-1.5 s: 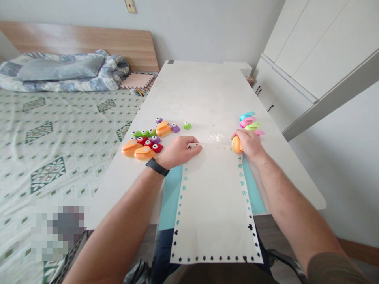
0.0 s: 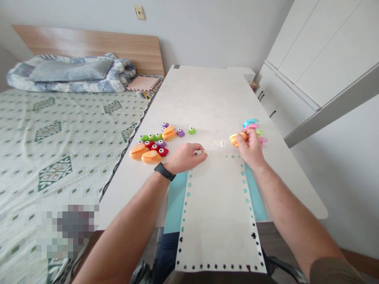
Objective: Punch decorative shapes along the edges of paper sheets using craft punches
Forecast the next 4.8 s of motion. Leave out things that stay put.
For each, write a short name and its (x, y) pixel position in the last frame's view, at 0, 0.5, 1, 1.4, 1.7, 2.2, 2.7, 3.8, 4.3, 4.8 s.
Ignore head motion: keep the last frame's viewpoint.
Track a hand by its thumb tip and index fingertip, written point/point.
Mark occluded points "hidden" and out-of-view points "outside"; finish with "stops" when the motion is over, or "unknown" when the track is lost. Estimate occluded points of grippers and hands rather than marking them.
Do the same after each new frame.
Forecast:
orange craft punch: (237, 140) (253, 137) (257, 143) (260, 148) (262, 151) (258, 145) hidden (256, 149) stops
right hand: (238, 136)/(241, 133) (258, 130)/(259, 128) unknown

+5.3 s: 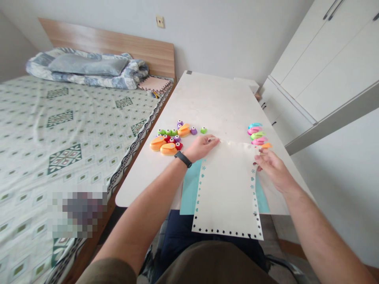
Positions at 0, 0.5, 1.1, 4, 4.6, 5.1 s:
white paper sheet with punched border: (228, 186) (235, 173) (227, 184) hidden outside outside
light blue paper sheet: (189, 189) (189, 189) (189, 189) (189, 189) (221, 183) (224, 181)
left hand: (220, 140)/(218, 146) (212, 135)/(209, 154) (196, 185)/(199, 194) unknown
right hand: (256, 159)/(256, 151) (264, 166)/(259, 163) (254, 172)/(252, 174) (247, 176)/(243, 175) (230, 219)/(225, 196) (232, 214)/(227, 201)

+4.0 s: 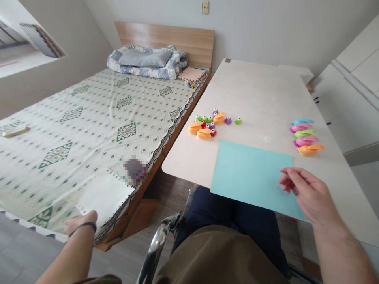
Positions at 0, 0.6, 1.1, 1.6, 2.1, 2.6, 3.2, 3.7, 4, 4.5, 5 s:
light blue paper sheet: (255, 176) (255, 174) (257, 173) (260, 174) stops
right hand: (290, 172)/(283, 171) (262, 209)/(258, 186) (264, 205)/(260, 192) (266, 205)/(261, 194) (276, 202)/(270, 201) (279, 205)/(273, 205) stops

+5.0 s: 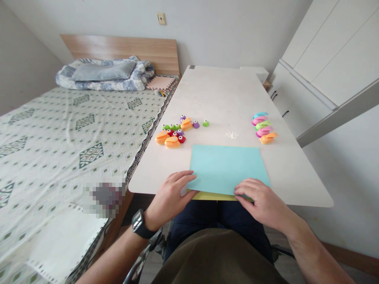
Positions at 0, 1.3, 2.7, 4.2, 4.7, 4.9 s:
light blue paper sheet: (227, 170) (228, 171) (225, 173) (224, 178) (224, 176) (227, 173)
orange craft punch: (172, 142) (172, 142) (172, 142) (168, 140) (207, 123) (220, 123)
left hand: (195, 190)/(197, 178) (195, 182)/(194, 169) (197, 152)/(194, 150) (191, 155)/(190, 162) (196, 151)/(193, 155) (202, 147)/(198, 150)
right hand: (239, 197)/(235, 198) (237, 199)/(234, 199) (237, 203)/(232, 203) (168, 141)/(172, 140) (211, 120)/(215, 120) (226, 119)/(228, 119)

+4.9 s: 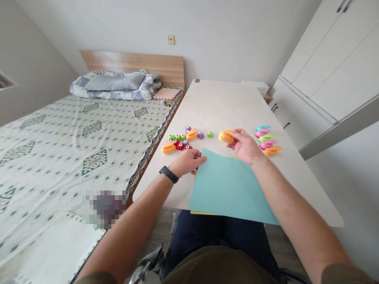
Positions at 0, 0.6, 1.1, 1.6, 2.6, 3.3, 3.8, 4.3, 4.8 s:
light blue paper sheet: (233, 186) (238, 182) (238, 182) (241, 181) stops
orange craft punch: (226, 136) (231, 135) (234, 132) (229, 136) (224, 143) (222, 146) stops
left hand: (209, 159)/(204, 162) (219, 155)/(217, 160) (220, 156)/(216, 161) (222, 157)/(218, 162) (222, 156)/(210, 161) (221, 157)/(209, 160) (223, 158)/(210, 161) (219, 157)/(210, 163) (220, 157)/(209, 163)
right hand: (233, 133)/(234, 133) (237, 131)/(235, 132) (239, 131)/(241, 127) (233, 131)/(230, 130) (225, 135)/(222, 138) (222, 137)/(219, 140) stops

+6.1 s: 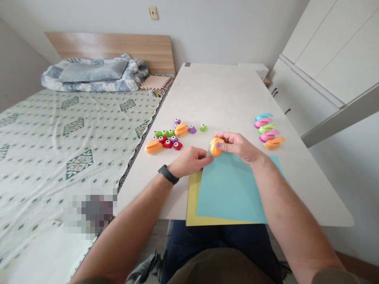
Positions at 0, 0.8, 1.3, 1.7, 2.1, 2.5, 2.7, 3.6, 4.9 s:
orange craft punch: (217, 146) (215, 147) (215, 146) (215, 146) (215, 147) (214, 148) (214, 148) (214, 148) (251, 135)
right hand: (217, 146)/(214, 141) (216, 146)/(213, 141) (215, 145)/(213, 143) (216, 145)/(213, 144) (215, 143)/(213, 143) (214, 143)/(212, 143) (214, 143)/(212, 143) (214, 144)/(212, 143) (249, 134)/(251, 130)

